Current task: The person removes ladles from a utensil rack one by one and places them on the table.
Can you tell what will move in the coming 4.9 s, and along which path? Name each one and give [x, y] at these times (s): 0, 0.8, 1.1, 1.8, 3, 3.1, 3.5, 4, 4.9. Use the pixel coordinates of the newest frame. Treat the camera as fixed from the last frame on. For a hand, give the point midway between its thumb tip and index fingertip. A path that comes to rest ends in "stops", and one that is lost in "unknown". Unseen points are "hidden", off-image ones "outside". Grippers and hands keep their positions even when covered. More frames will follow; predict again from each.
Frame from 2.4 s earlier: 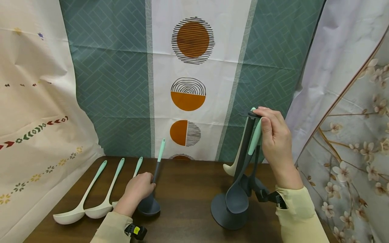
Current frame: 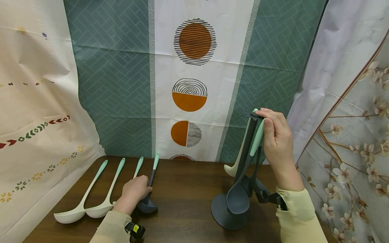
dark gray ladle with mint handle: [245, 169] [245, 169] [245, 169] [245, 169] [245, 169] [245, 169] [245, 169] [245, 169] [231, 165]
left hand: [147, 191] [147, 192] [146, 192] [146, 186] [187, 171] [191, 170] [209, 170] [224, 171] [230, 172]
right hand: [259, 115] [260, 115] [260, 115] [259, 115] [256, 115] [256, 115] [253, 115] [249, 115] [242, 116]

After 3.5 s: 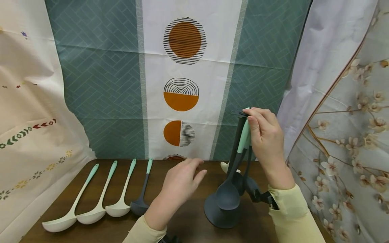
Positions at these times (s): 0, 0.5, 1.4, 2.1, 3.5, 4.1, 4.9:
dark gray ladle with mint handle: [235, 166] [235, 166] [224, 163] [219, 163] [218, 163] [216, 164] [214, 162]
left hand: [203, 169] [218, 170] [224, 171] [220, 174] stops
right hand: [245, 113] [241, 114] [234, 114] [234, 117] [240, 115] stops

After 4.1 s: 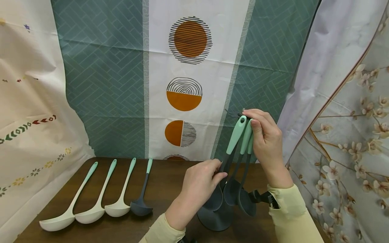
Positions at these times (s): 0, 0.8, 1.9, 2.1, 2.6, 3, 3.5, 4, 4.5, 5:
dark gray ladle with mint handle: [224, 165] [223, 164] [219, 160] [218, 160] [211, 160] [200, 161] [188, 163] [184, 165] [181, 169] [177, 174]
left hand: [221, 177] [220, 175] [216, 173] [216, 173] [209, 173] [197, 173] [187, 174] [183, 174] [180, 176] [176, 180]

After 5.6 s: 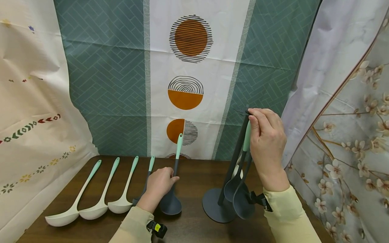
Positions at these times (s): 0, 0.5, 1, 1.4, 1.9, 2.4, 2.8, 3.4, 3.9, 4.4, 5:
dark gray ladle with mint handle: [175, 175] [172, 178] [170, 180] [169, 181] [168, 184] [166, 185] [166, 186] [166, 187] [164, 189] [168, 175] [168, 175]
left hand: [174, 180] [172, 182] [169, 184] [167, 185] [165, 186] [164, 188] [164, 189] [164, 189] [164, 189] [170, 179] [185, 171]

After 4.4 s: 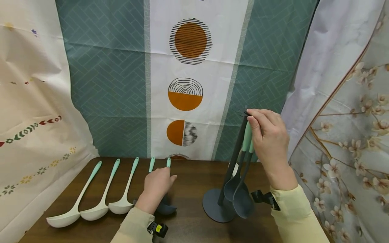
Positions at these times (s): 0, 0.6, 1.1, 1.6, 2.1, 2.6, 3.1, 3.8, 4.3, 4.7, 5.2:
dark gray ladle with mint handle: [247, 168] [247, 168] [247, 168] [247, 168] [247, 168] [247, 168] [247, 168] [237, 164] stops
left hand: [171, 179] [185, 172] [199, 166] [207, 166] [208, 165] [211, 167] [221, 166] [231, 176] stops
right hand: [247, 113] [254, 111] [255, 111] [255, 112] [255, 112] [253, 113] [251, 113] [250, 114] [259, 112] stops

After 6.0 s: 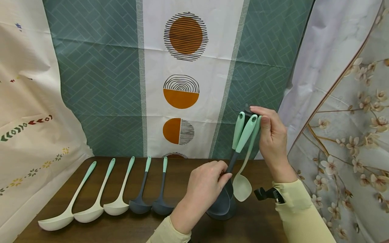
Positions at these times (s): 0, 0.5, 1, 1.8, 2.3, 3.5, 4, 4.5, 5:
dark gray ladle with mint handle: [232, 164] [231, 165] [231, 164] [222, 158] [210, 156] [193, 159] [192, 163] [188, 170] [186, 175]
left hand: [227, 176] [227, 175] [227, 175] [220, 172] [207, 170] [192, 168] [189, 171] [186, 177] [183, 181]

